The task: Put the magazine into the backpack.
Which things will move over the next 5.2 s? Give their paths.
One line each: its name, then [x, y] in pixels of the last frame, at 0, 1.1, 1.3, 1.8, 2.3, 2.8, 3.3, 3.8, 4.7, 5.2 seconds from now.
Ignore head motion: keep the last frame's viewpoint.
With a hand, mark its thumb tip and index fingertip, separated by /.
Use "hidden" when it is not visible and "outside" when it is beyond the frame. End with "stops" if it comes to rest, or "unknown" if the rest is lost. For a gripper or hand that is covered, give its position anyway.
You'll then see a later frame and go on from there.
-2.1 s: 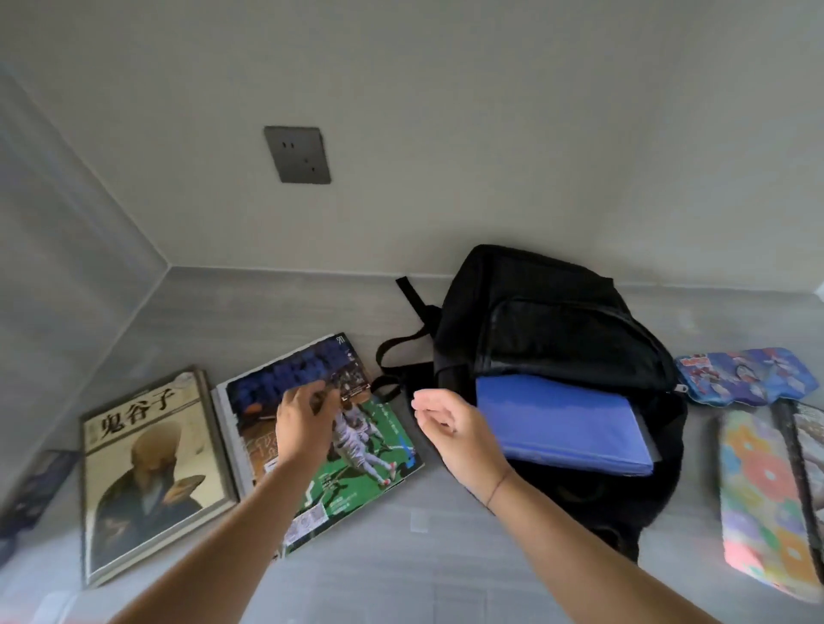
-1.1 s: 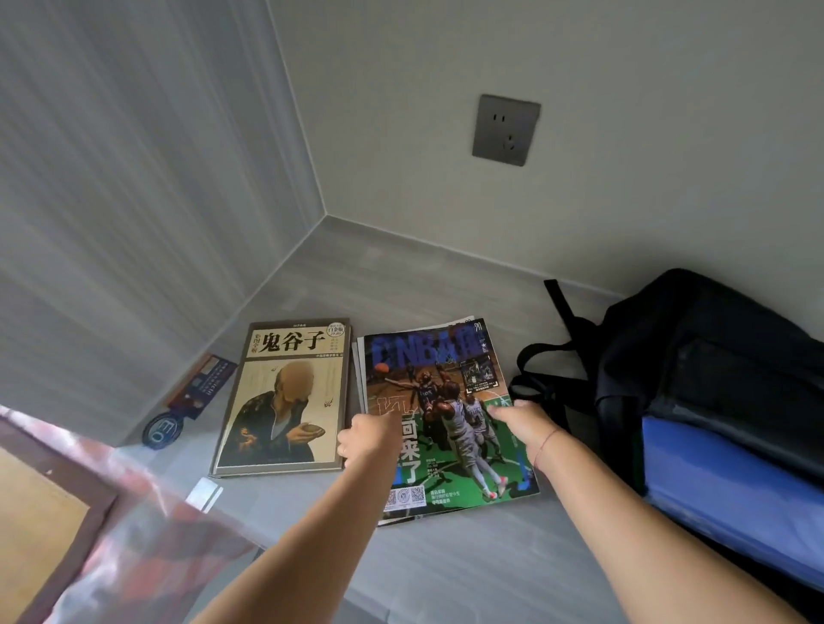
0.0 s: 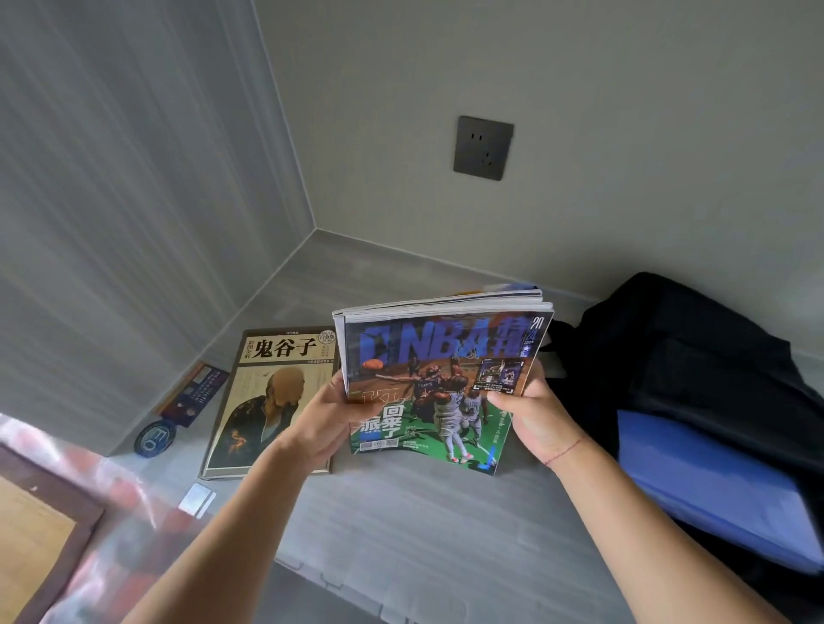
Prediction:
stack of NBA basketball magazines: [438, 383] [505, 410] [606, 450] [810, 604] outside [739, 521] [732, 549] [731, 455] [745, 454] [745, 454]
black backpack: [695, 399] [695, 399] [695, 399] [695, 399] [707, 417] [709, 380] [703, 395] [680, 425] [669, 433] [646, 393]
left hand: [383, 415]/[389, 377] [458, 368]/[450, 378] [553, 398]/[537, 407] [708, 483]/[661, 493] [689, 374]/[677, 372] [689, 352]/[680, 353] [706, 346]/[697, 358] [699, 359]/[697, 360] [740, 411]/[734, 385] outside
right hand: [485, 401]/[491, 359] [560, 416]/[560, 400] [668, 484]/[671, 449] outside outside [806, 570]/[784, 545] [804, 591]/[780, 561] [788, 499]/[800, 487] outside outside

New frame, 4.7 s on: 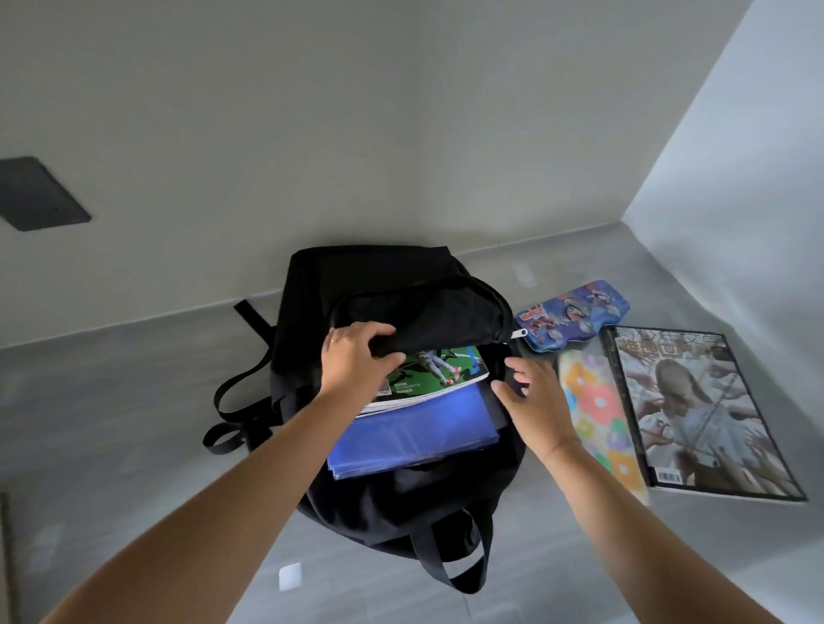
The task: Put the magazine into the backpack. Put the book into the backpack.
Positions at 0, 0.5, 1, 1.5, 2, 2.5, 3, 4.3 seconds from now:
stack of magazines with a woman in white on the cover: [695, 407] [694, 406] [691, 412] [797, 389] [771, 389] [547, 388] [475, 466] [408, 354]
black backpack: [399, 380] [374, 352] [374, 352] [374, 352] [374, 352] [374, 352] [383, 341] [397, 381]
left hand: [398, 351]/[390, 328] [674, 417]/[654, 398] [677, 407]/[631, 408] [717, 398]/[734, 368] [727, 386]/[727, 379] [496, 358]/[485, 387] [348, 331]/[346, 328] [336, 327]/[341, 336]
right hand: [490, 383]/[502, 361] [735, 435]/[736, 427] [761, 442]/[748, 427] [805, 441]/[821, 420] [804, 432]/[808, 417] [593, 435]/[586, 399] [534, 519]/[514, 481] [442, 354]/[446, 352]

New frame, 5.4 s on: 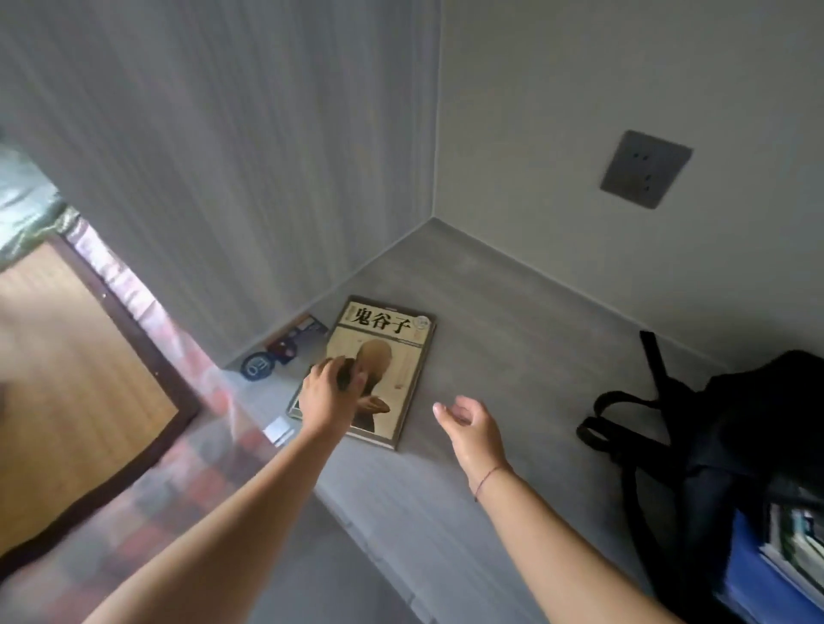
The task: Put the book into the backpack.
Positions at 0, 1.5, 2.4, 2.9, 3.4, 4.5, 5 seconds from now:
beige book with an old man on the cover: [367, 371] [610, 420] outside outside outside outside outside
black backpack: [740, 482] [740, 482] outside outside outside outside outside
left hand: [361, 372]/[345, 362] [539, 405]/[525, 413] outside outside outside outside outside
right hand: [430, 405]/[449, 400] [657, 466]/[640, 449] outside outside outside outside outside

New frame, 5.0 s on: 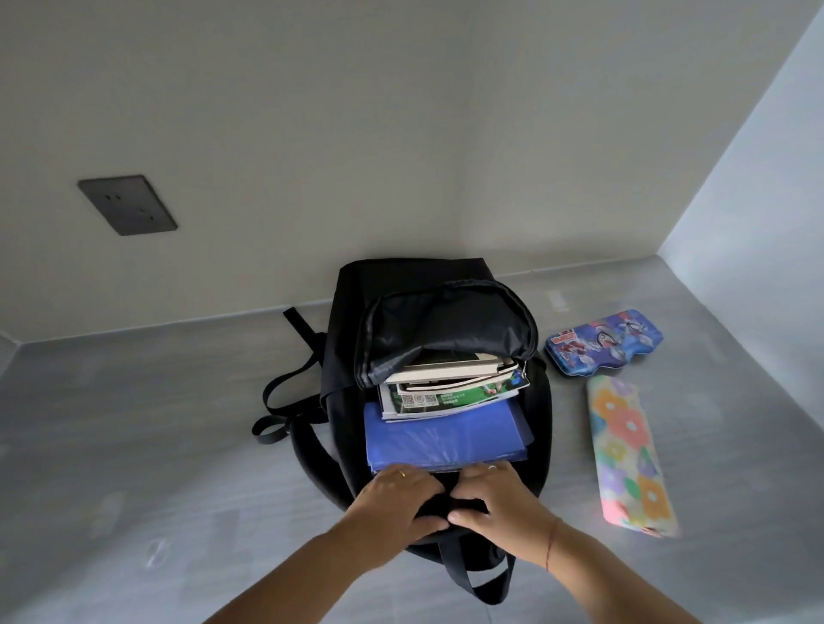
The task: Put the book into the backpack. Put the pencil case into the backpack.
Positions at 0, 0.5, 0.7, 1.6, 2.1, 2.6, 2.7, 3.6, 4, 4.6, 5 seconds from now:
black backpack: [438, 392] [432, 397] [431, 401] [443, 398] [440, 402] [437, 401] [440, 404] [443, 401] [424, 404] [414, 403] [410, 406]
pastel floral pencil pouch: [628, 450] [628, 450] [628, 450] [628, 450] [628, 450] [628, 450] [628, 450] [632, 400] [493, 362] [457, 397] [456, 397]
left hand: [449, 506]/[445, 474] [423, 499]/[403, 495] [410, 468]/[389, 473] [377, 353]/[354, 336] [351, 416]/[355, 415] [320, 439]/[348, 460] [346, 404]/[371, 418] [436, 348]/[439, 355] [424, 359]/[417, 335] [389, 348]/[409, 318] [400, 328]/[397, 328]
right hand: [445, 509]/[445, 505] [485, 491]/[486, 482] [510, 464]/[518, 463] [521, 328]/[544, 309] [540, 405]/[579, 407] [599, 457]/[551, 461] [603, 435]/[568, 414] [607, 386]/[617, 394] [478, 343]/[478, 352] [457, 404]/[449, 409] [456, 405]/[449, 409]

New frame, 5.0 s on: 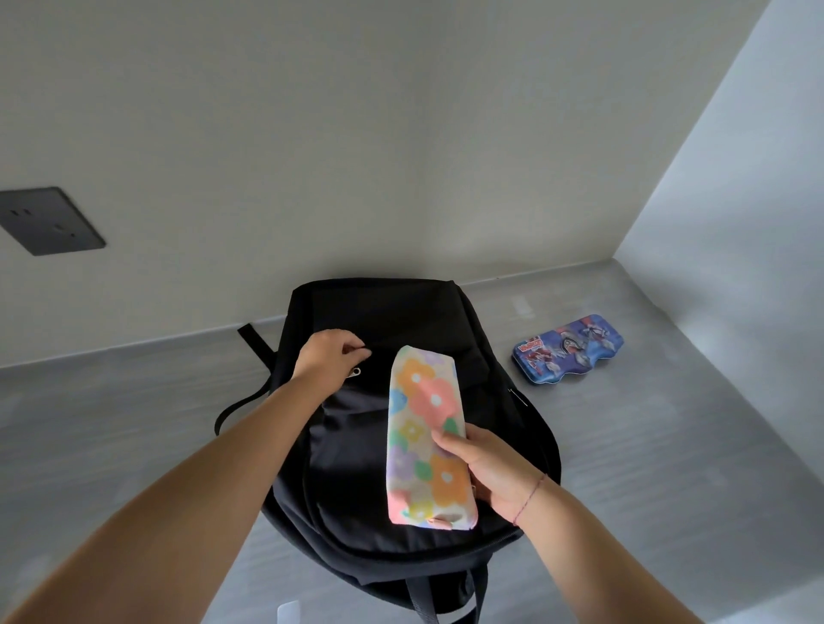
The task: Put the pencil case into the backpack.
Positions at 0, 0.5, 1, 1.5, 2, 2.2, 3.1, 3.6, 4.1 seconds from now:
black backpack: [380, 431] [398, 440] [396, 439] [400, 438] [399, 440] [398, 436] [396, 419] [405, 410] [405, 410]
pastel floral pencil pouch: [429, 437] [412, 380] [392, 375] [403, 382] [392, 379] [380, 365] hidden hidden hidden
left hand: [366, 346]/[363, 346] [382, 328]/[378, 336] [369, 345]/[369, 344] [370, 366]/[362, 348] [353, 357]/[348, 353] [343, 354]/[340, 355] [352, 354]/[354, 351] [386, 342]/[381, 332] [549, 358]/[535, 312]
right hand: [428, 430]/[421, 433] [424, 362]/[421, 373] [393, 384]/[394, 386] [409, 388]/[412, 390] [391, 390]/[390, 394] [380, 378]/[382, 380] [429, 312]/[372, 313] [461, 341]/[436, 348] [609, 357]/[612, 360]

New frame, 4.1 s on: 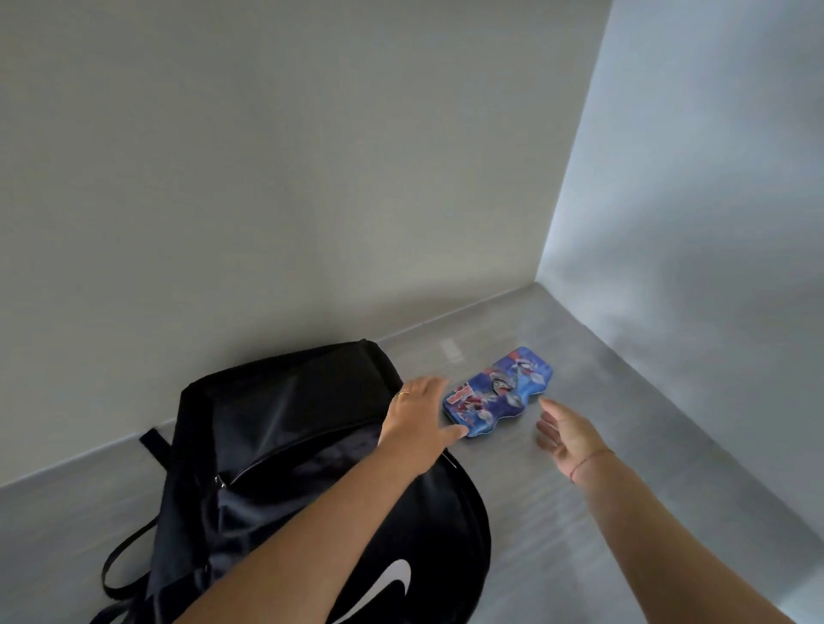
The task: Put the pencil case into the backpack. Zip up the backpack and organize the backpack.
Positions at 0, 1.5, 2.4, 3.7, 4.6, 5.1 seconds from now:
black backpack: [309, 489] [309, 489] [304, 543] [318, 533] [304, 553] [316, 522]
blue cartoon pencil tin: [497, 391] [423, 451] [310, 455] [307, 438] hidden hidden
left hand: [465, 419]/[446, 370] [345, 432]/[326, 386] [246, 440]/[249, 430] [260, 507]/[255, 484] [196, 508]/[174, 488] [216, 512]/[199, 484]
right hand: [534, 400]/[536, 404] [450, 445]/[435, 442] [320, 440]/[327, 448] [323, 465]/[329, 440] [215, 495]/[222, 460] [229, 484]/[234, 473]

